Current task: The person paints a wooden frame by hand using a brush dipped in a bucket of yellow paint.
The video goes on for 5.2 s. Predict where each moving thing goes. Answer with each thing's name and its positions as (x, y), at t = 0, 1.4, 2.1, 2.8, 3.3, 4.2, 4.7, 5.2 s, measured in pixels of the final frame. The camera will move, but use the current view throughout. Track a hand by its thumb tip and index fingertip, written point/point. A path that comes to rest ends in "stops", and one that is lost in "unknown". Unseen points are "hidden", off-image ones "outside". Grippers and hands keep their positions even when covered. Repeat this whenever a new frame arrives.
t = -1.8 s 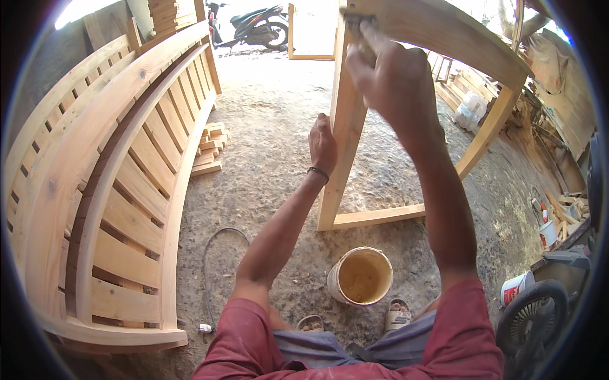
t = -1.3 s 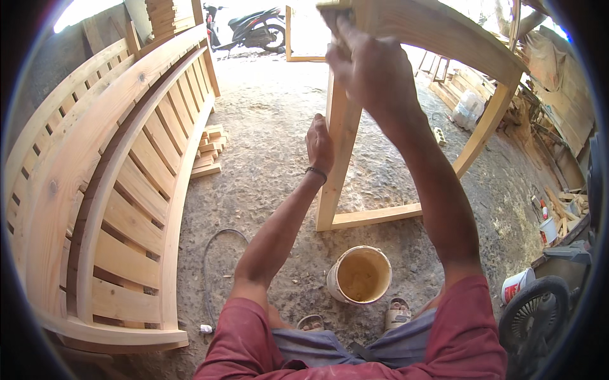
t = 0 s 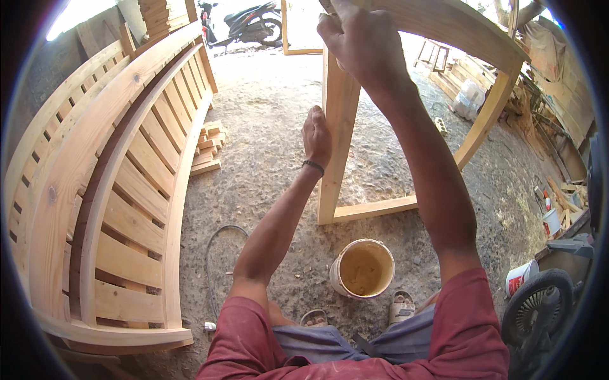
putty knife with wooden handle: (329, 8) (347, 29) (335, 56) (336, 45) (396, 16) (332, 13) (334, 16) (353, 30)
rectangular wooden frame: (341, 119) (341, 122) (339, 137) (340, 126) (343, 115) (342, 121) stops
right hand: (326, 27)/(335, 16) (341, 37)/(348, 25) (337, 70)/(346, 63) (354, 69)/(355, 52) (416, 30)/(415, 17) (329, 27)/(341, 20) (330, 42)/(342, 21) (357, 29)/(356, 30)

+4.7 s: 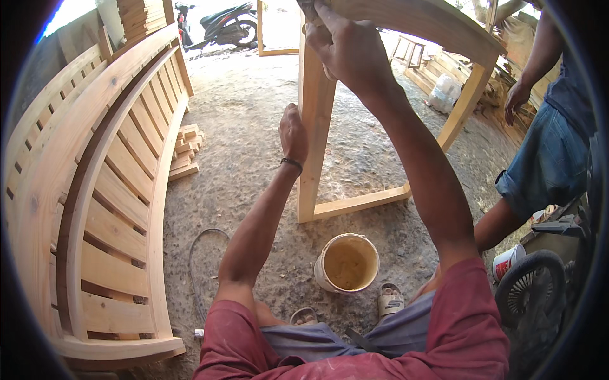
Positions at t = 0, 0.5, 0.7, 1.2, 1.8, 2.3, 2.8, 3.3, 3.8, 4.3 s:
putty knife with wooden handle: (310, 13) (329, 25) (322, 51) (358, 127) (377, 179) (379, 214) (388, 242) (466, 134) (467, 135) (462, 140)
rectangular wooden frame: (317, 119) (318, 116) (318, 122) (318, 114) (313, 132) (307, 134) (289, 130) (281, 129) (279, 129) (285, 129)
left hand: (290, 107)/(300, 119) (291, 108)/(299, 118) (292, 108)/(301, 117) (288, 104)/(303, 117) (276, 109)/(290, 111) (308, 124)/(302, 122) (279, 121)/(279, 120) (262, 107)/(258, 102) (257, 108)/(251, 103) (266, 105)/(259, 99)
right hand: (306, 38)/(318, 18) (333, 24)/(332, 26) (336, 39)/(336, 37) (322, 26)/(321, 24) (392, 183)/(382, 179) (385, 218)/(379, 220) (392, 242)/(386, 239) (462, 143)/(469, 131) (463, 140)/(467, 131) (461, 146)/(460, 138)

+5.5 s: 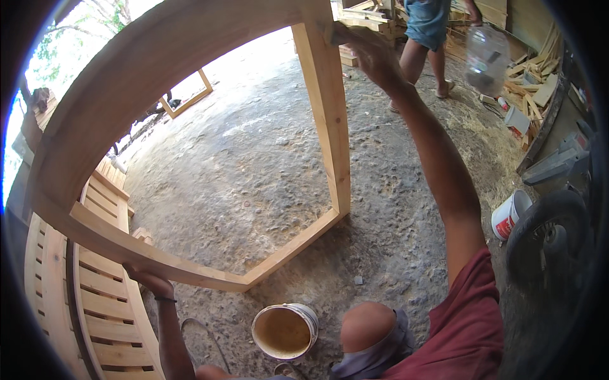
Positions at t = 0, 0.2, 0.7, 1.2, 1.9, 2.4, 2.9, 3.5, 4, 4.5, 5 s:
putty knife with wooden handle: (343, 36) (376, 24) (359, 131) (356, 211) (330, 202) (348, 188) (326, 256) (320, 247) (312, 246) (298, 259) (334, 222)
rectangular wooden frame: (143, 256) (144, 256) (145, 256) (148, 258) (152, 261) (157, 263) (161, 264) (161, 265) (166, 266) stops
left hand: (123, 263)/(125, 248) (123, 263)/(126, 248) (121, 261)/(126, 244) (120, 258)/(122, 244) (121, 257)/(120, 247) (119, 258)/(120, 244) (118, 258)/(116, 241) stops
right hand: (353, 45)/(342, 24) (373, 40)/(368, 18) (363, 140)/(356, 130) (361, 219)/(356, 210) (324, 205)/(335, 190) (343, 202)/(343, 188) (327, 251)/(324, 248) (313, 249)/(316, 241) (309, 251)/(312, 241) (297, 262)/(298, 253) (329, 225)/(337, 220)

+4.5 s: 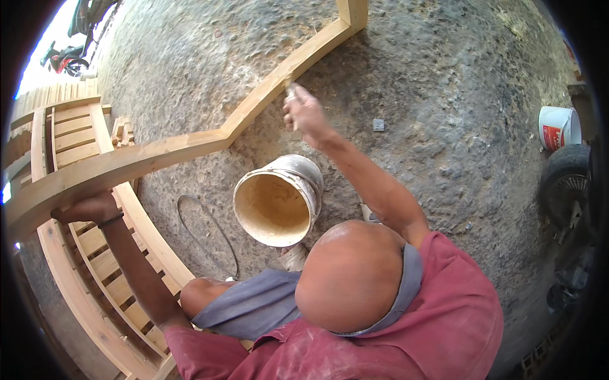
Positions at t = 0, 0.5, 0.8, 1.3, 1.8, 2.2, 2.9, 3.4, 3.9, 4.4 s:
putty knife with wooden handle: (291, 93) (343, 40) (354, 40) (352, 52) (319, 79) (303, 138) (206, 132) (175, 110) (175, 129) (262, 156)
rectangular wooden frame: (105, 172) (105, 172) (108, 171) (98, 174) (100, 172) (94, 174) (80, 175) (80, 178) (79, 170) (90, 143)
left hand: (53, 210)/(54, 176) (51, 209)/(49, 180) (51, 201)/(50, 175) (52, 211)/(51, 184) (54, 208)/(51, 177) (53, 206)/(50, 176) (54, 214)/(52, 180) (55, 213)/(53, 184) (66, 201)/(68, 175) (91, 171)/(98, 149)
right hand: (289, 97)/(291, 84) (335, 44)/(348, 38) (342, 44)/(353, 37) (349, 52)/(348, 49) (324, 80)/(314, 77) (313, 137)/(302, 140) (221, 136)/(203, 123) (186, 116)/(173, 112) (195, 121)/(181, 130) (276, 177)/(261, 145)

